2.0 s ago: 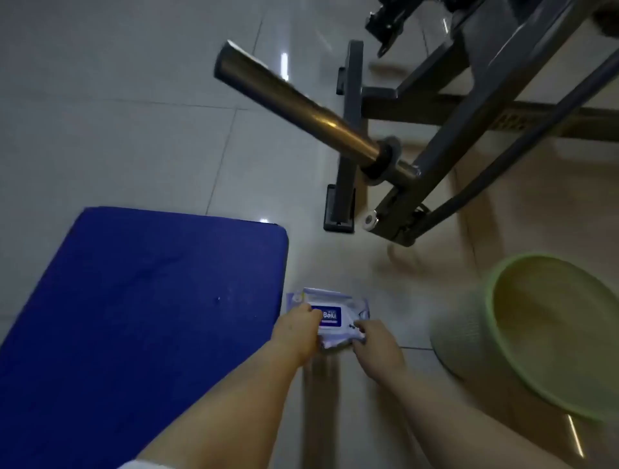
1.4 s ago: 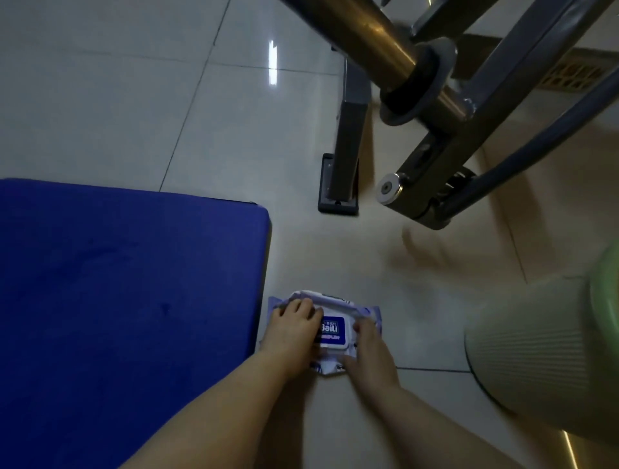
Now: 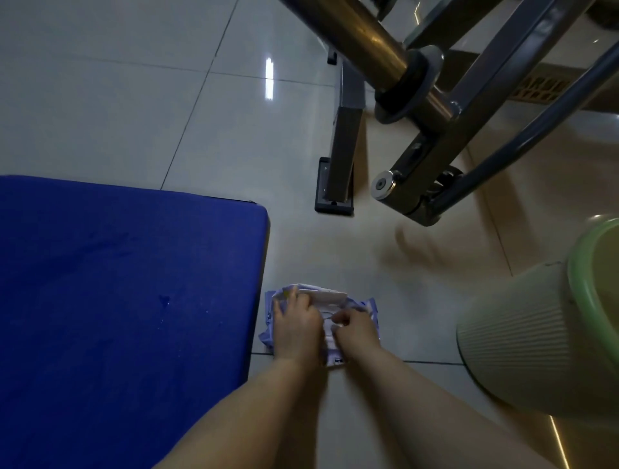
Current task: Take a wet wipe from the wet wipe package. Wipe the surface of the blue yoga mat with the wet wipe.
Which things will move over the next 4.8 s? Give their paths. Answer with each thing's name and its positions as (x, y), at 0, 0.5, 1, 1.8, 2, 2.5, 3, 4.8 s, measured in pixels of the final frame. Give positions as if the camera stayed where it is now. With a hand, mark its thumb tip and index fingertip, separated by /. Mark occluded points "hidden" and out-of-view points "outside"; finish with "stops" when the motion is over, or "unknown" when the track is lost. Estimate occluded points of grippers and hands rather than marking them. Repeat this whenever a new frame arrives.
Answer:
white wet wipe: hidden hidden hidden (343, 305) (357, 304) (336, 303) hidden hidden
left hand: (326, 327)/(317, 308) (298, 314)/(303, 323) (299, 311)/(305, 322) (327, 339)/(322, 318) (322, 335)/(317, 316) (314, 325)/(308, 308) unknown
right hand: (338, 326)/(331, 319) (323, 312)/(319, 313) (322, 314)/(321, 307) (363, 273)/(361, 286) (402, 249)/(391, 264) (321, 285)/(316, 284) unknown

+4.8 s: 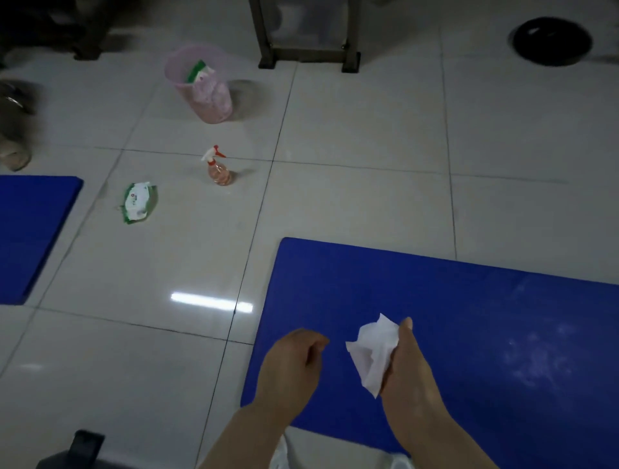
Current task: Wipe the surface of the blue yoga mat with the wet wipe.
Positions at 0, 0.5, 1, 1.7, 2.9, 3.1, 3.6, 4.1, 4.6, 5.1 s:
white wet wipe: (373, 352) (330, 301) (313, 281) (297, 246) (319, 249) (314, 254) (283, 266) (275, 270) (281, 274) (289, 281)
left hand: (312, 343)/(324, 337) (283, 318)/(292, 312) (287, 284)/(290, 273) (287, 283)/(289, 272) (286, 285)/(289, 273) (285, 283)/(289, 272) (276, 292)/(278, 285) (275, 291)/(278, 283) (275, 291)/(277, 283) (266, 303)/(267, 292)

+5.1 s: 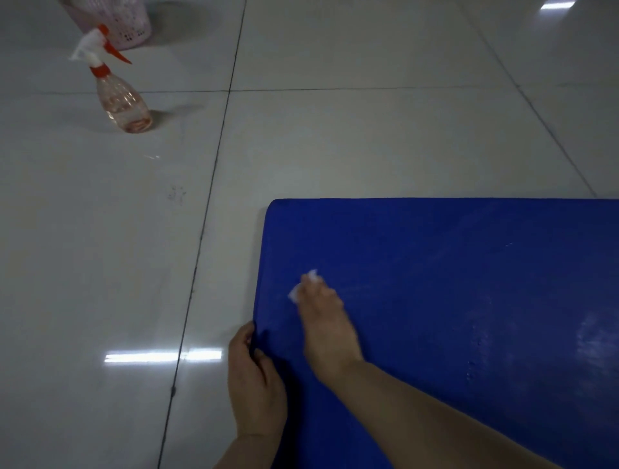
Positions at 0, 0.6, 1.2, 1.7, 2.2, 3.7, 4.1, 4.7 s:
white wet wipe: (303, 286) (298, 310) (343, 318) (331, 334) (375, 340) hidden (407, 438) (360, 446)
left hand: (255, 351)/(254, 321) (254, 347)/(254, 324) (255, 356)/(269, 329) (249, 349)/(261, 319) (243, 358)/(261, 328) (255, 373)/(280, 355) (242, 385)/(273, 364) (259, 412)/(283, 372)
right hand: (296, 334)/(305, 283) (289, 357)/(298, 305) (341, 378)/(335, 322) (323, 380)/(338, 329) (387, 397)/(376, 340) outside/(244, 455) outside/(415, 436) outside/(363, 448)

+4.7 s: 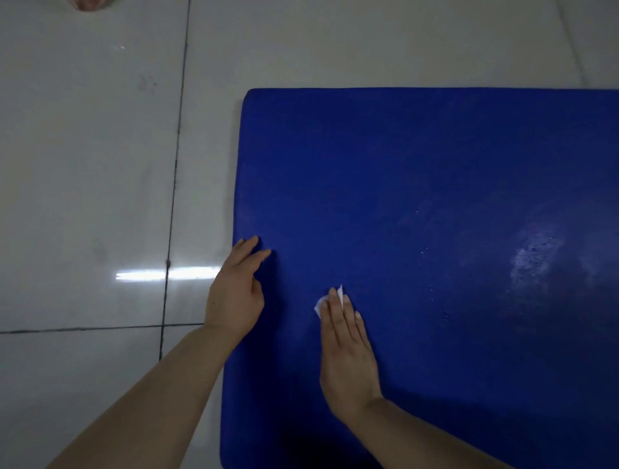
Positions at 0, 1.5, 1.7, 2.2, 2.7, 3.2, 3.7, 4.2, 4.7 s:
white wet wipe: (328, 302) (202, 364) (255, 349) (213, 376) (259, 378) (275, 424) (274, 462) outside (297, 428)
left hand: (243, 277)/(263, 248) (217, 290)/(229, 277) (218, 303)/(235, 287) (215, 305)/(236, 292) (218, 309)/(238, 296) (217, 317)/(240, 301) (223, 320)/(248, 307) (248, 315)/(271, 304) (259, 312)/(278, 286)
right hand: (340, 366)/(330, 301) (215, 396)/(200, 353) (294, 368)/(270, 330) (226, 414)/(202, 377) (287, 411)/(258, 378) (312, 446)/(276, 423) outside/(290, 468) outside/(296, 464) (330, 445)/(301, 436)

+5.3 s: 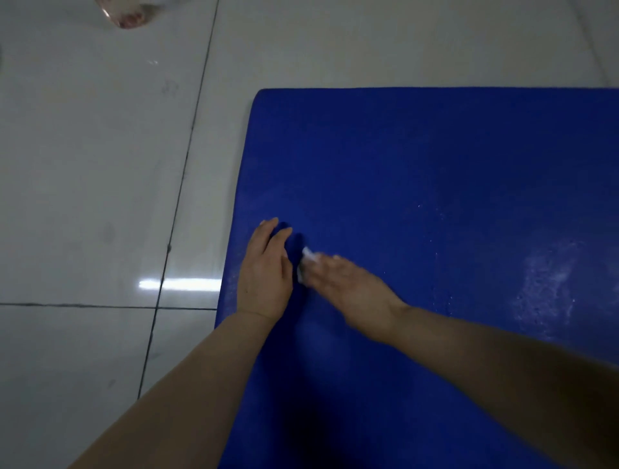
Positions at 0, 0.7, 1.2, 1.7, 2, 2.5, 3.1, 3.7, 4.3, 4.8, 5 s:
white wet wipe: (306, 263) (366, 147) (368, 111) (289, 354) (358, 300) (350, 340) (330, 279) (371, 159) (349, 99) (402, 82) (376, 83)
left hand: (276, 253)/(283, 231) (303, 172)/(297, 161) (299, 170)/(297, 156) (294, 170)/(295, 155) (315, 220)/(318, 195) (310, 225)/(312, 199) (309, 229)/(313, 202) (314, 172)/(311, 150) (316, 173)/(314, 158) stops
right hand: (351, 281)/(310, 264) (375, 178)/(362, 135) (375, 141)/(365, 102) (305, 395)/(290, 361) (391, 344)/(361, 302) (387, 373)/(351, 346) (367, 314)/(332, 285) (379, 191)/(365, 151) (359, 130)/(344, 89) (404, 112)/(401, 71) (376, 114)/(373, 71)

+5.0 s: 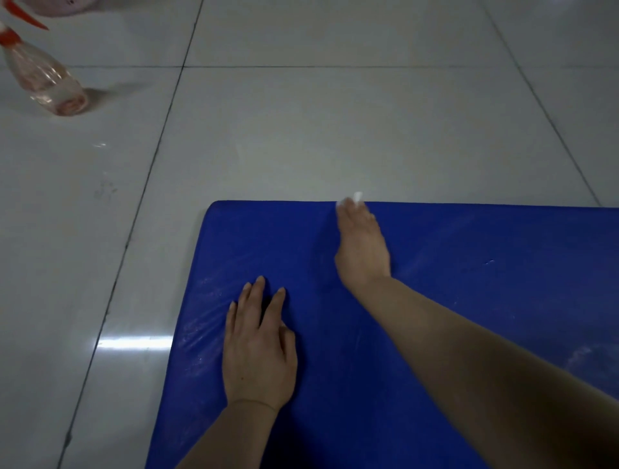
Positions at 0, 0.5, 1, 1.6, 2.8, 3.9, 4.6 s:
white wet wipe: (349, 202) (356, 201) (374, 207) (330, 226) (300, 297) (337, 304) (325, 350)
left hand: (275, 324)/(277, 291) (276, 322)/(277, 290) (275, 322)/(276, 290) (275, 323)/(277, 290) (274, 321)/(273, 292) (263, 380)/(269, 349) (260, 381)/(266, 348)
right hand: (352, 236)/(346, 189) (356, 234)/(356, 188) (373, 244)/(368, 197) (322, 261)/(331, 216) (294, 357)/(295, 306) (330, 348)/(335, 301) (349, 396)/(332, 340)

